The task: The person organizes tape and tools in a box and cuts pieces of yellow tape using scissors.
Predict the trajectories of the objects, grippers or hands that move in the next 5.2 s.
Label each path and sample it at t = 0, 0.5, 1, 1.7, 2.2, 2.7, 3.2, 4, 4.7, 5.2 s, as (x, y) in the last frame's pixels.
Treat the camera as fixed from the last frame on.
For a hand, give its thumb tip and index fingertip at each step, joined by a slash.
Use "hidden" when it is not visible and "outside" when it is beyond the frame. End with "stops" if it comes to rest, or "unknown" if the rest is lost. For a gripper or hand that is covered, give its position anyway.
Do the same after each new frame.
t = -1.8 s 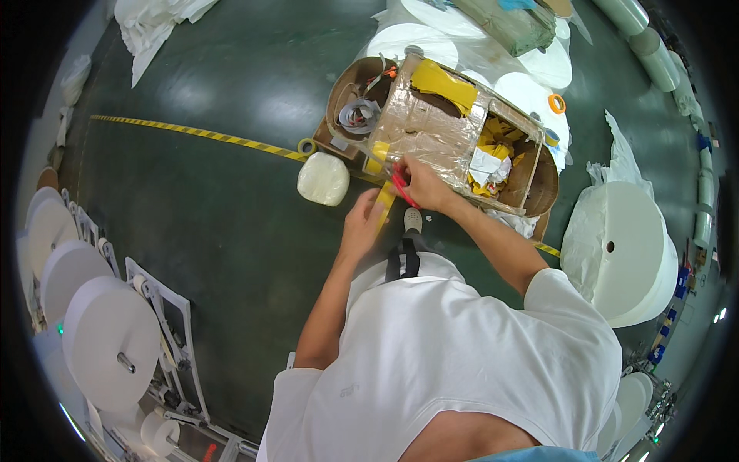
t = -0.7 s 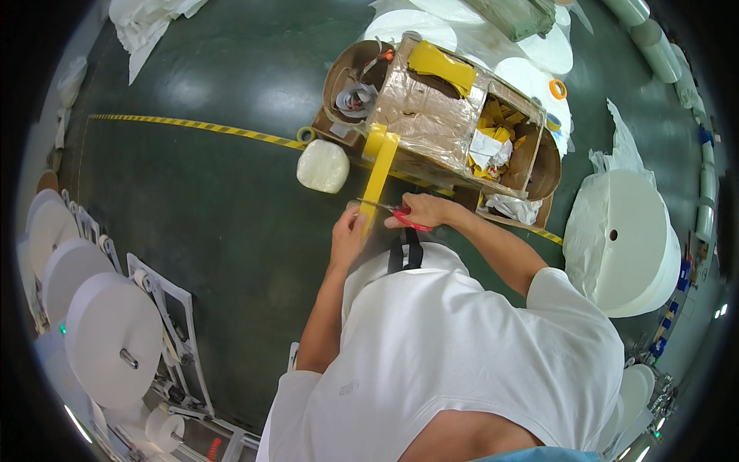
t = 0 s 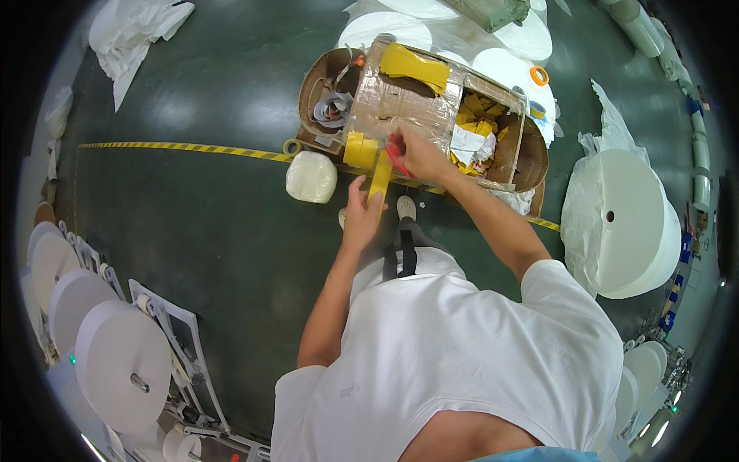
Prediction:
red-handled scissors: (393, 151) (430, 200) (416, 229) (401, 132) (412, 227) (411, 229) (416, 223) (445, 160) (441, 237) (426, 144)
yellow tape roll: (374, 202) (366, 237) (363, 245) (384, 211) (375, 242) (371, 246) (378, 253) (394, 232) (393, 251) (416, 204)
left hand: (379, 196)/(369, 179) (369, 227)/(367, 217) (365, 240)/(366, 237) (388, 205)/(380, 193) (378, 234)/(379, 230) (376, 236)/(378, 231) (381, 248)/(383, 242) (400, 225)/(390, 213) (396, 250)/(397, 244) (418, 201)/(406, 186)
right hand: (388, 157)/(395, 140) (415, 209)/(437, 203) (406, 242)/(424, 229) (408, 146)/(419, 132) (405, 241)/(429, 230) (402, 237)/(427, 244) (414, 244)/(418, 225) (437, 173)/(455, 162) (434, 251)/(443, 237) (426, 155)/(432, 142)

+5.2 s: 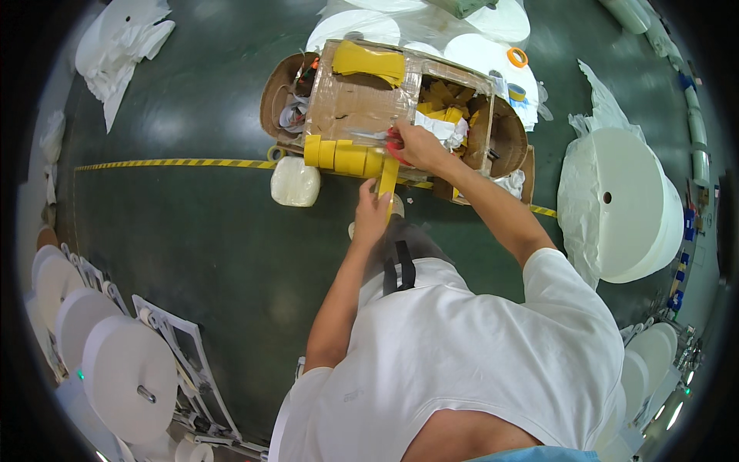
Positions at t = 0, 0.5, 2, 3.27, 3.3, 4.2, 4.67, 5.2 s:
red-handled scissors: (386, 139) (426, 225) (444, 229) (473, 173) (476, 188) (454, 182) (488, 185) (465, 233)
yellow tape roll: (383, 201) (377, 243) (401, 247) (414, 241) (413, 245) (436, 220) (426, 243) (421, 251)
left hand: (385, 197)/(372, 183) (380, 234)/(378, 227) (404, 235)/(404, 229) (419, 232)/(413, 221) (418, 236)/(413, 225) (439, 216)/(428, 200) (429, 235)/(422, 225) (423, 250)/(423, 246)
right hand: (386, 149)/(391, 135) (415, 237)/(441, 217) (435, 240)/(456, 227) (464, 185)/(480, 173) (466, 198)/(482, 187) (448, 192)/(455, 178) (476, 193)/(489, 182) (457, 249)/(475, 235)

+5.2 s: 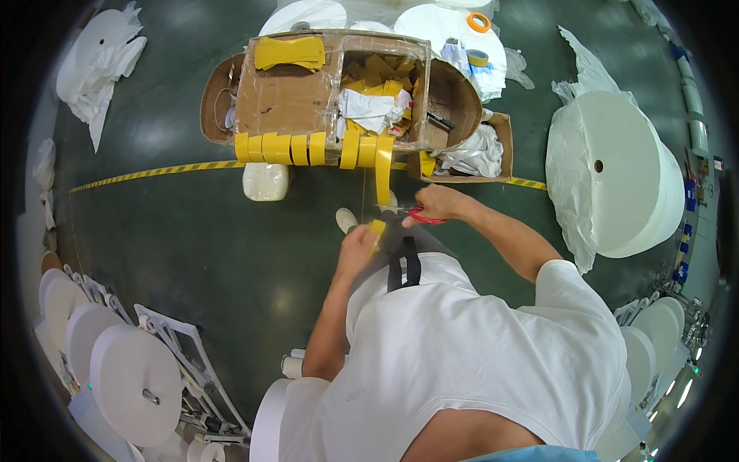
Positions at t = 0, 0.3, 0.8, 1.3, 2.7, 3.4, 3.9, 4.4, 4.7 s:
red-handled scissors: (413, 214) (403, 195) (412, 130) (423, 219) (471, 126) hidden hidden hidden hidden
yellow tape roll: (373, 236) (391, 223) (392, 213) (388, 238) (465, 150) hidden hidden hidden hidden
left hand: (374, 235)/(376, 230) (392, 220)/(395, 210) (394, 207)/(388, 194) (392, 228)/(391, 221) (487, 194)/(485, 181) (532, 324)/(526, 318) (590, 330)/(588, 323) (631, 315)/(628, 311) (646, 298)/(644, 296)
right hand: (406, 232)/(431, 215) (403, 213)/(410, 192) (415, 144)/(427, 128) (414, 235)/(440, 216) (479, 149)/(480, 144) (571, 308)/(569, 305) (549, 334)/(546, 335) (605, 309)/(602, 310) (644, 296)/(642, 295)

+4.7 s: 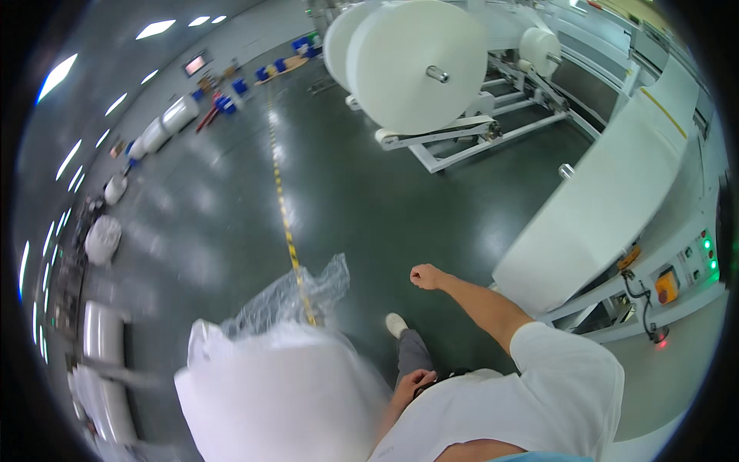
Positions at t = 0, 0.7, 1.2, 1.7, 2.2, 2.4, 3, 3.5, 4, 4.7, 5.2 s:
left hand: (432, 372)/(433, 377) (287, 206)/(285, 208) (274, 146)/(274, 148) (261, 107)/(261, 109) (266, 98)/(266, 98) (265, 81)/(265, 81) (269, 65)/(271, 67) (291, 40)/(294, 43) (303, 19)/(307, 22) stops
right hand: (413, 280)/(414, 281) (380, 175)/(381, 177) (318, 114)/(320, 118) (322, 100)/(322, 102) (298, 69)/(298, 72) (313, 63)/(311, 65) (309, 16)/(310, 15) (316, 1)/outside (316, 5)/(318, 2) stops

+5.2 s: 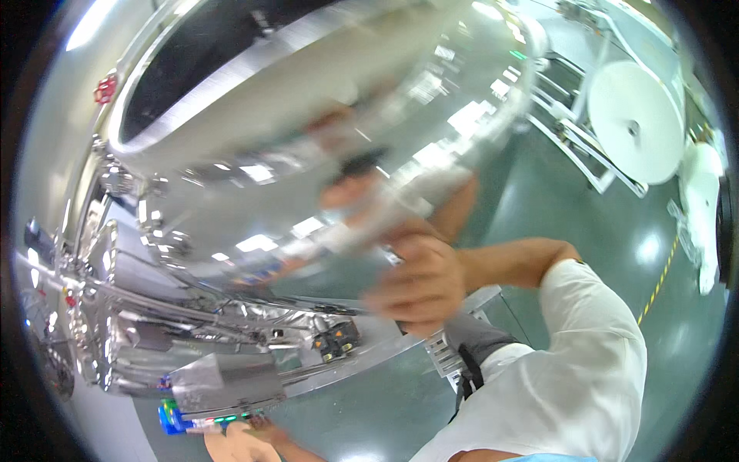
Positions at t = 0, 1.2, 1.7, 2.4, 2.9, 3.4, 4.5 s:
left hand: (238, 431)/(241, 417) (564, 312)/(566, 315) (653, 234)/(654, 236) (665, 197)/(663, 200) (676, 143)/(676, 145) (672, 133)/(671, 135) (684, 107)/(684, 108)
right hand: (400, 320)/(383, 307) (652, 286)/(649, 282) (667, 334)/(663, 338) (692, 190)/(691, 193) (694, 213)/(694, 213) (690, 138)/(689, 139) (690, 120)/(690, 121)

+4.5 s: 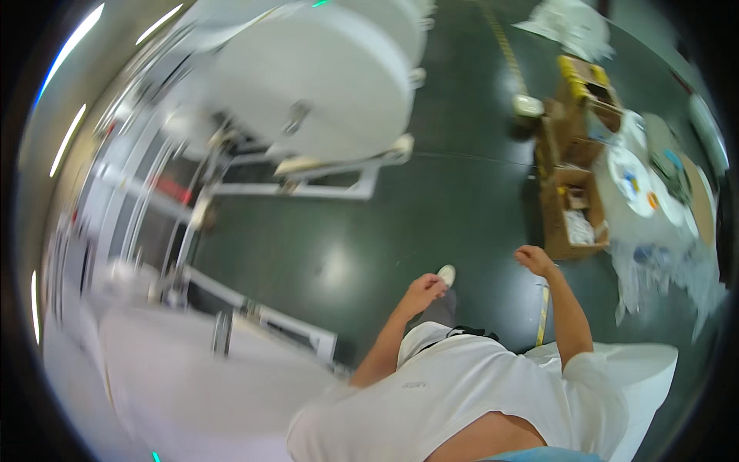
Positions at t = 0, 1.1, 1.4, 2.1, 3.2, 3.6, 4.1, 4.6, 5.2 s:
yellow tape strip with black underside: hidden (568, 49) (568, 56) (582, 50) (588, 65) stops
clear narrow tape strip: hidden hidden hidden hidden (590, 53) (586, 54) (578, 58) (586, 73) (587, 65)
left hand: (442, 283)/(444, 283) (550, 56)/(547, 56) (564, 62)/(562, 60) (577, 56)/(579, 55) (586, 51)/(585, 54) (582, 51)/(580, 52) (581, 56)/(578, 59) (586, 70)/(583, 70) (585, 61)/(582, 60)
right hand: (518, 259)/(517, 262) (560, 92)/(560, 96) (567, 74)/(567, 77) (581, 53)/(587, 58) (587, 50)/(595, 55) (589, 53)/(589, 56) (582, 59)/(580, 61) (588, 76)/(588, 79) (582, 65)/(585, 66)

